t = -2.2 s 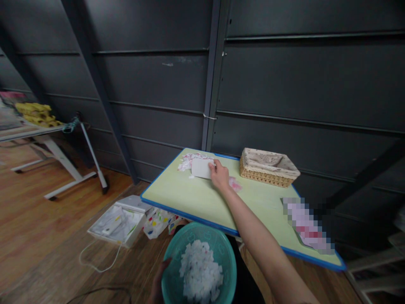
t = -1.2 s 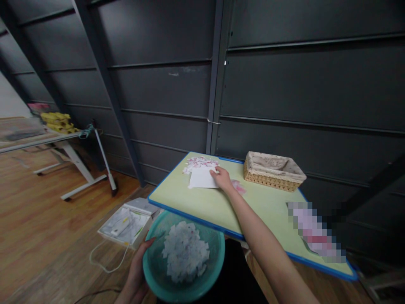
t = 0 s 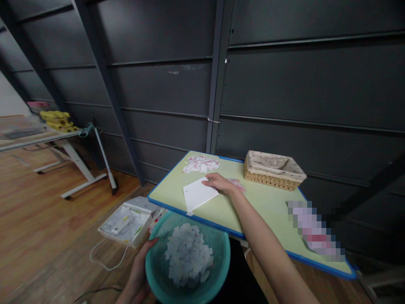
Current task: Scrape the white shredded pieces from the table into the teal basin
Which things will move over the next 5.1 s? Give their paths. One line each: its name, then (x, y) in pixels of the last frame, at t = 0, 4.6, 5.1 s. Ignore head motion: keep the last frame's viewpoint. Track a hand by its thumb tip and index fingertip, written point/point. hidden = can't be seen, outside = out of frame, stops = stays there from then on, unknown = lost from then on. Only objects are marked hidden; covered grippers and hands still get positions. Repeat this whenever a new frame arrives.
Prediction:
white plastic scraper: (199, 193) (203, 169) (203, 170)
right hand: (202, 185)/(206, 186) (211, 168)/(212, 163) (212, 168)/(213, 163)

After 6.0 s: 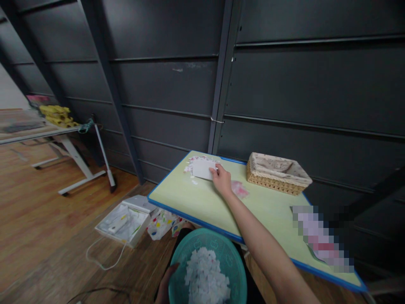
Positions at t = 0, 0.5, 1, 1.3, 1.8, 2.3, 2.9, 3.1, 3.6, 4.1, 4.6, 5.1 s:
white plastic scraper: (203, 169) (203, 172) (208, 171) (207, 172) (204, 173) (202, 176) (204, 173) (201, 175) (196, 194) (204, 170) (209, 173) (209, 173)
teal plastic basin: (208, 274) (208, 273) (207, 274) (207, 273) (207, 273) (193, 259) (191, 258) stops
small white shredded piece: (194, 182) (194, 182) (194, 182) (194, 182) (192, 186) (188, 190) (188, 188) (188, 188) (186, 217) hidden hidden hidden
left hand: (173, 263)/(177, 261) (171, 262)/(173, 261) (175, 265)/(175, 262) (175, 261)/(177, 260) (175, 262)/(178, 260) (168, 249)/(172, 247) (164, 248)/(168, 245) (163, 247)/(164, 249) (163, 245)/(163, 248) (162, 245)/(163, 248) (163, 246)/(166, 244) (164, 246)/(166, 246)
right hand: (212, 169)/(212, 166) (213, 169)/(213, 167) (217, 168)/(217, 166) (216, 168)/(216, 166) (213, 169)/(213, 167) (210, 171)/(209, 170) (213, 168)/(213, 166) (210, 170)/(210, 168) (202, 185)/(201, 186) (212, 169)/(214, 167) (217, 169)/(217, 166) (217, 169)/(217, 167)

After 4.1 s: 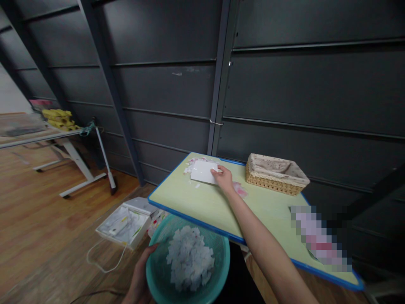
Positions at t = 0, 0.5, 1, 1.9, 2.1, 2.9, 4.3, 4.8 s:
white plastic scraper: (204, 171) (209, 174) (208, 174) (199, 182) (198, 187) (202, 180) (208, 168) (209, 167)
teal plastic basin: (188, 258) (189, 258) (189, 258) (188, 258) (187, 258) (187, 258) (205, 270) (208, 275)
small white shredded piece: (197, 186) (197, 186) (194, 189) (186, 199) (185, 204) hidden hidden hidden
left hand: (163, 245)/(163, 248) (163, 246)/(166, 245) (164, 247)/(167, 247) (162, 245)/(164, 246) (161, 245)/(162, 247) (162, 245)/(163, 248) (176, 260)/(180, 255) (177, 262)/(184, 263)
right hand: (212, 170)/(213, 168) (216, 170)/(217, 168) (216, 170)/(216, 169) (205, 177)/(206, 178) (203, 181)/(204, 181) (208, 175)/(210, 175) (216, 170)/(215, 165) (216, 169)/(216, 164)

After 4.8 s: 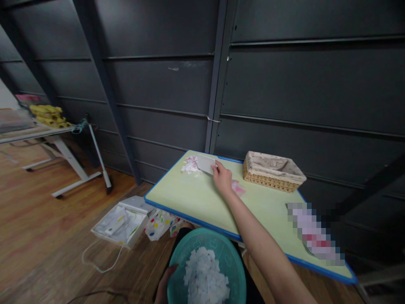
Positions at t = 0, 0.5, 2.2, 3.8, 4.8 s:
white plastic scraper: (206, 165) (204, 165) (209, 167) (206, 172) (201, 173)
teal plastic basin: (206, 273) (207, 273) (205, 271) hidden (186, 258)

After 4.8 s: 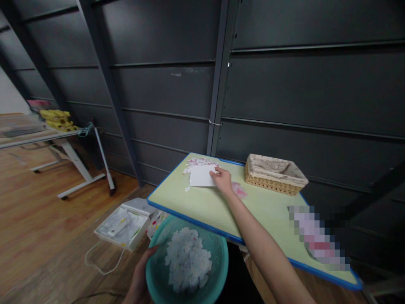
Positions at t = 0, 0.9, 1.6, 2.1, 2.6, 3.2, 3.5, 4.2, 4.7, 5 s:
white plastic scraper: (202, 176) (199, 185) (196, 191) (200, 186) (197, 192) (204, 171) (195, 193) (208, 167) (205, 169) (198, 171)
small white shredded piece: (187, 189) (187, 189) (181, 216) hidden hidden hidden hidden hidden hidden hidden
right hand: (211, 172)/(212, 168) (205, 181)/(206, 180) (203, 184)/(202, 182) (206, 181)/(208, 178) (204, 185)/(204, 185) (213, 171)/(215, 168) (202, 187)/(201, 184) (216, 168)/(215, 164) (213, 170)/(213, 165) (206, 173)/(205, 168)

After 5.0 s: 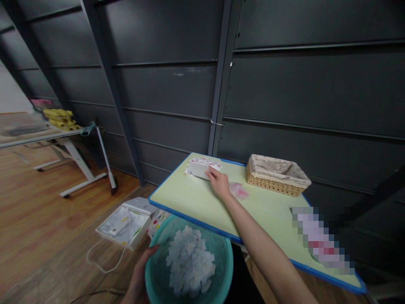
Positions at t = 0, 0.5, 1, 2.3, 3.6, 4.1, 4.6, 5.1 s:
white plastic scraper: (199, 171) (210, 167) (206, 169) (204, 175) (204, 171) (218, 167) (215, 166) (218, 169)
right hand: (208, 173)/(206, 168) (218, 169)/(217, 165) (214, 171)/(214, 166) (212, 173)/(212, 171) (214, 172)/(213, 169) (226, 168)/(226, 164) stops

